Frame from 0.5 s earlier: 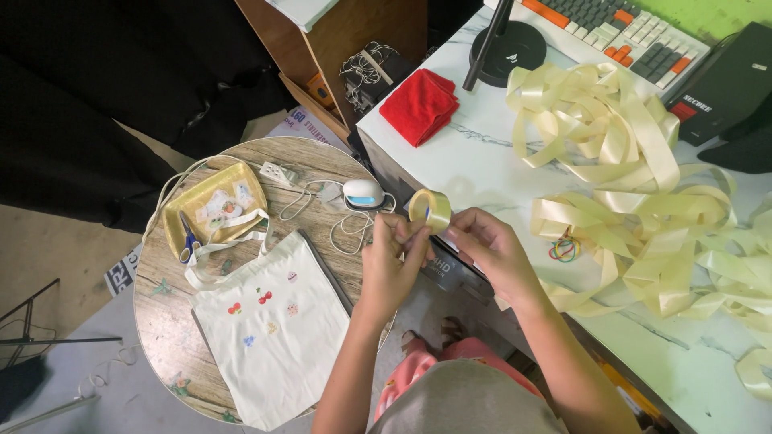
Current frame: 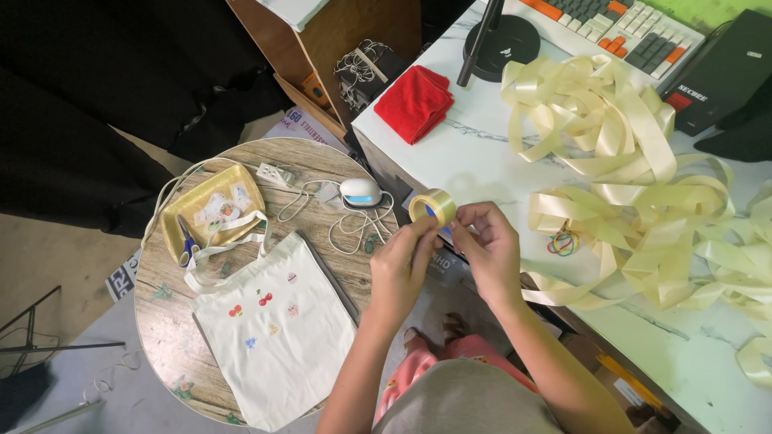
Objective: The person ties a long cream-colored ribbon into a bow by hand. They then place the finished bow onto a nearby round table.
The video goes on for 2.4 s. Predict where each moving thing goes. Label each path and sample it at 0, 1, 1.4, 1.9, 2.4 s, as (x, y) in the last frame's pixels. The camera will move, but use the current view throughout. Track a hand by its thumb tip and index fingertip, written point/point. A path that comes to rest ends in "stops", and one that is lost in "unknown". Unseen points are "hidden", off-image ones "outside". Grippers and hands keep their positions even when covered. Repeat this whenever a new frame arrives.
cream satin ribbon roll: (432, 209) (440, 219) (436, 225) stops
left hand: (432, 235)/(432, 221) (422, 237)/(421, 226) (417, 238)/(421, 227) (413, 239)/(417, 226) (418, 237)/(414, 230)
right hand: (453, 225)/(462, 222) (447, 241)/(444, 230) (446, 241)/(442, 231) (445, 243)/(440, 232) (438, 246)/(433, 235)

